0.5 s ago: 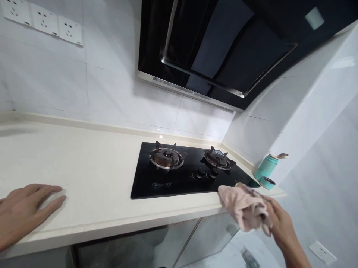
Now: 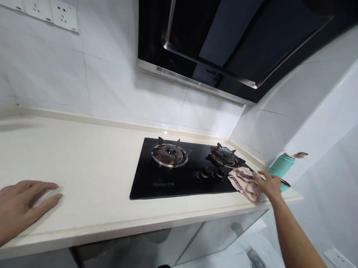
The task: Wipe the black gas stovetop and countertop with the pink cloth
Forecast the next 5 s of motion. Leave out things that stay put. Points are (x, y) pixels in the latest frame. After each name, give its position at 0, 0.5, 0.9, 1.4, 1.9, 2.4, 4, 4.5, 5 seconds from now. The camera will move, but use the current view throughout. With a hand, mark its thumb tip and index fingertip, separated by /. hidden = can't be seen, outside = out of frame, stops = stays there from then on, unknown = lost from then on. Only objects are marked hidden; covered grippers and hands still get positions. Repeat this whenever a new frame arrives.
pink cloth: (245, 183) (237, 180) (211, 196) (61, 231) (211, 217) (181, 190) hidden hidden (114, 256)
right hand: (252, 170)/(254, 173) (235, 176)/(237, 177) (205, 197)/(209, 192) (31, 265)/(60, 230) (209, 222)/(211, 215) (169, 189)/(174, 182) unknown

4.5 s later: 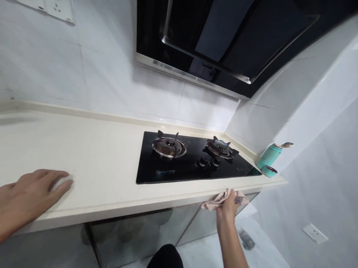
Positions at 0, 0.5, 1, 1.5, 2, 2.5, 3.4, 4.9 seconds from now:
pink cloth: hidden (124, 231) (116, 230) (102, 213) (167, 200) (245, 193) (182, 178) (120, 172)
left hand: (66, 180)/(66, 177) (67, 182)/(68, 178) (66, 186)/(69, 182) (64, 188)/(67, 183) (65, 183)/(66, 181) (66, 180)/(66, 179) (62, 186)/(67, 182) (130, 177)/(133, 166)

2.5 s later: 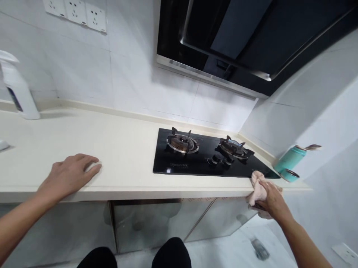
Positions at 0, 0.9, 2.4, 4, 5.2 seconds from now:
pink cloth: (260, 194) (195, 171) (140, 161) (142, 166) (133, 131)
left hand: (98, 164)/(97, 163) (96, 167)/(99, 165) (148, 165)/(150, 157) (154, 166)/(156, 158) (136, 130)/(134, 127)
right hand: (255, 197)/(255, 183) (195, 170)/(205, 156) (186, 178)/(185, 169) unknown

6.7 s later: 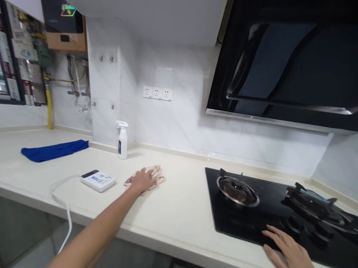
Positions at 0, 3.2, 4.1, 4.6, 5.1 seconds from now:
pink cloth: (147, 179) outside (90, 238) outside outside
left hand: (157, 179)/(155, 172) (156, 253)/(156, 252) (95, 218)/(105, 221) (198, 242)/(205, 256) outside

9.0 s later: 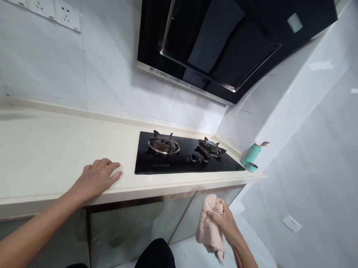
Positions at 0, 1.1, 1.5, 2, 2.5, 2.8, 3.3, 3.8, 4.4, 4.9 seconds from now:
pink cloth: (210, 226) (217, 185) (218, 175) (125, 194) (226, 178) (224, 178) (176, 174) (179, 173) (139, 159) (129, 189)
left hand: (119, 171)/(118, 166) (118, 173)/(118, 168) (119, 173)/(119, 168) (113, 169)/(117, 169) (115, 171)/(116, 168) (116, 171)/(116, 169) (115, 172)/(118, 170) (115, 171)/(120, 170) (117, 170)/(118, 161) (107, 164)/(110, 162)

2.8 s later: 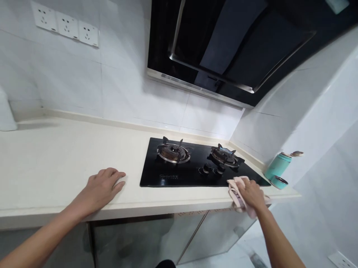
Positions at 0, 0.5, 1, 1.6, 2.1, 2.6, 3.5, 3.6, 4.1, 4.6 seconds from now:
pink cloth: (244, 194) (185, 187) (190, 186) (148, 167) (133, 203) (232, 195) (128, 202) (137, 206) (212, 205) (195, 213)
left hand: (123, 181)/(124, 177) (121, 182)/(125, 179) (121, 182)/(126, 179) (122, 180)/(125, 169) (113, 173)/(118, 171) (120, 177)/(123, 179) (117, 218)/(122, 197) (135, 229)/(139, 197) (213, 215)/(214, 195) (188, 218)/(192, 201)
right hand: (239, 181)/(240, 180) (184, 176)/(183, 170) (181, 177)/(183, 174) (134, 161)/(138, 157) (114, 216)/(116, 200) (228, 185)/(229, 182) (109, 219)/(110, 196) (130, 217)/(127, 198) (221, 216)/(218, 202) (207, 180)/(206, 178)

